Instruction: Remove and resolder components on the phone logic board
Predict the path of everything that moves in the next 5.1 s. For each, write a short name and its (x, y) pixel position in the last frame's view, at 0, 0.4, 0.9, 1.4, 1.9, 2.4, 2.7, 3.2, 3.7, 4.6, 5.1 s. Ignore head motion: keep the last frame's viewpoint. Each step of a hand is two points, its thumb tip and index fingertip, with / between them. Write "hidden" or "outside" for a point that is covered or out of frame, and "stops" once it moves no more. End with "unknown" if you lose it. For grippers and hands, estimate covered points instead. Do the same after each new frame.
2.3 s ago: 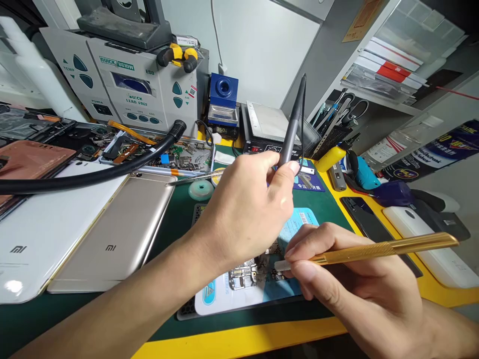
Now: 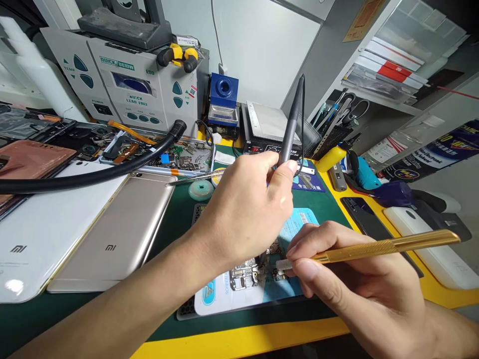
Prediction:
dark grey soldering iron: (284, 156) (284, 156) (284, 156) (282, 156) (272, 160) (269, 161) (271, 153) (271, 155) (270, 157) stops
gold-handled precision knife: (364, 250) (377, 266) (378, 272) (376, 248) (338, 222) (339, 219) (343, 226) (338, 220) (332, 217) (353, 236) (359, 242)
left hand: (298, 163)/(286, 195) (301, 165)/(285, 196) (300, 165)/(285, 195) (295, 163)/(283, 194) (291, 168)/(278, 190) (287, 168)/(278, 187) (284, 162)/(274, 188) (281, 164)/(271, 189) (282, 165)/(272, 189) (279, 168)/(273, 191) (278, 170)/(272, 191)
right hand: (300, 275)/(297, 273) (301, 280)/(298, 279) (298, 291)/(291, 287) (305, 264)/(301, 273) (304, 237)/(305, 248) (303, 232)/(304, 243) (308, 239)/(305, 246) (301, 234)/(294, 234) (301, 230)/(304, 243) (293, 254)/(297, 264) (295, 263)/(298, 265)

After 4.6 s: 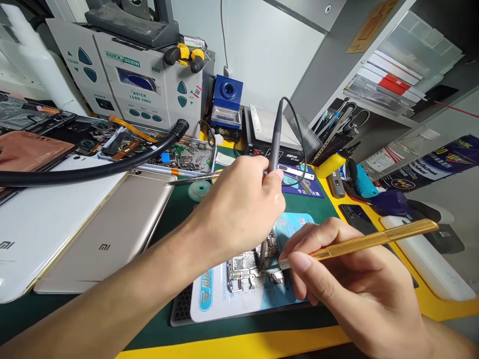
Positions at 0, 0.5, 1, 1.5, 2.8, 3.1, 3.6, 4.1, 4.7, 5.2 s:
gold-handled precision knife: (355, 244) (360, 251) (364, 254) (369, 255) (368, 258) (368, 258) (368, 259) (369, 256) (363, 251) (363, 256)
right hand: (293, 260)/(297, 272) (294, 270)/(299, 272) (294, 270)/(297, 271) (294, 275)/(300, 274) (293, 276)/(296, 275) (292, 279)/(296, 277) (293, 276)/(298, 276) (294, 274)/(300, 276) (293, 267)/(294, 271) (293, 272)/(294, 271)

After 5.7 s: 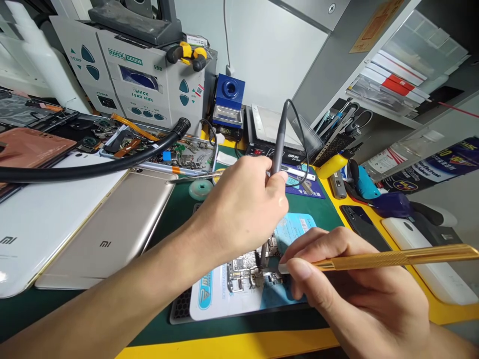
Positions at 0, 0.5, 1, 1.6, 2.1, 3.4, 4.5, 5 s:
gold-handled precision knife: (376, 260) (375, 265) (374, 260) (375, 262) (375, 263) (362, 249) (356, 247) (360, 245)
left hand: (286, 178)/(277, 195) (286, 179)/(277, 198) (287, 177)/(277, 196) (281, 175)/(276, 195) (279, 173)/(274, 196) (288, 180)/(285, 184) (287, 178)/(282, 197) (286, 176)/(280, 198)
right hand: (295, 276)/(299, 279) (294, 277)/(296, 281) (294, 274)/(297, 280) (295, 273)/(300, 281) (296, 276)/(300, 285) (284, 278)/(291, 256) (294, 268)/(300, 269) (292, 266)/(298, 265)

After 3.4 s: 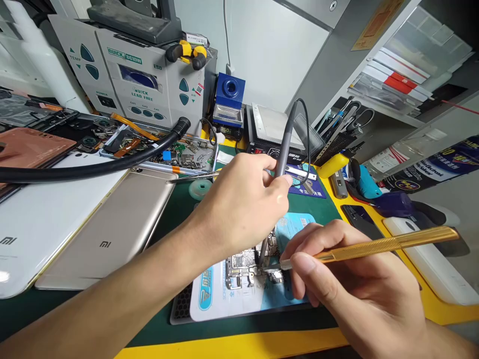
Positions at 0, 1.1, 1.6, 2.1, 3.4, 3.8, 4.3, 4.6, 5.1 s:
dark grey soldering iron: (280, 169) (280, 167) (280, 166) (281, 167) (280, 166) (282, 169) (280, 168) (278, 181) (284, 170)
gold-handled precision knife: (364, 249) (358, 248) (362, 245) (358, 246) (358, 248) (358, 245) (353, 239) (358, 234) (353, 244)
left hand: (289, 180)/(286, 184) (287, 177)/(283, 196) (287, 176)/(281, 198) (285, 177)/(281, 198) (283, 179)/(280, 198) (291, 180)/(283, 194) (294, 176)/(287, 185) (286, 173)/(284, 194) (293, 180)/(288, 188)
right hand: (285, 279)/(292, 256) (295, 268)/(301, 270) (293, 267)/(299, 266) (295, 267)/(299, 265) (293, 265)/(294, 266) (296, 259)/(302, 272) (302, 246)/(309, 263) (309, 238)/(316, 255) (296, 259)/(296, 269)

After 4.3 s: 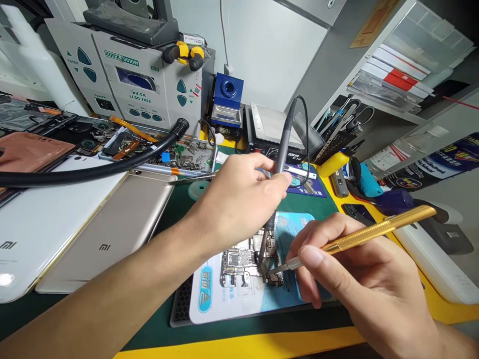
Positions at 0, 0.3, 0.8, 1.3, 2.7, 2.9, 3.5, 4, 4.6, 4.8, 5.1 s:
dark grey soldering iron: (278, 169) (277, 181) (282, 171) (282, 173) (276, 176) (279, 171) (285, 171) (283, 172) stops
left hand: (292, 176)/(286, 185) (285, 173)/(284, 195) (292, 180)/(287, 188) (291, 182)/(288, 187) (284, 172)/(275, 193) (284, 178)/(277, 195) (294, 180)/(286, 200) (292, 182)/(278, 193) (293, 184)/(279, 196) stops
right hand: (301, 247)/(308, 264) (308, 239)/(315, 256) (295, 260)/(296, 271) (289, 269)/(292, 268) (301, 247)/(308, 269) (303, 247)/(310, 271) (300, 247)/(307, 265) (298, 252)/(306, 271) (289, 265)/(292, 262) (291, 269)/(293, 268) (289, 269)/(289, 268)

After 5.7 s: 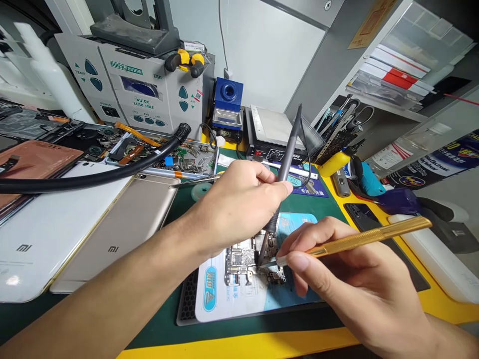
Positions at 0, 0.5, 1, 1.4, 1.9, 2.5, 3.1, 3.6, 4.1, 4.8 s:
left hand: (294, 185)/(283, 197) (294, 184)/(283, 195) (297, 186)/(284, 196) (299, 188)/(285, 194) (301, 188)/(286, 196) (301, 192)/(287, 200) (302, 194)/(285, 205) stops

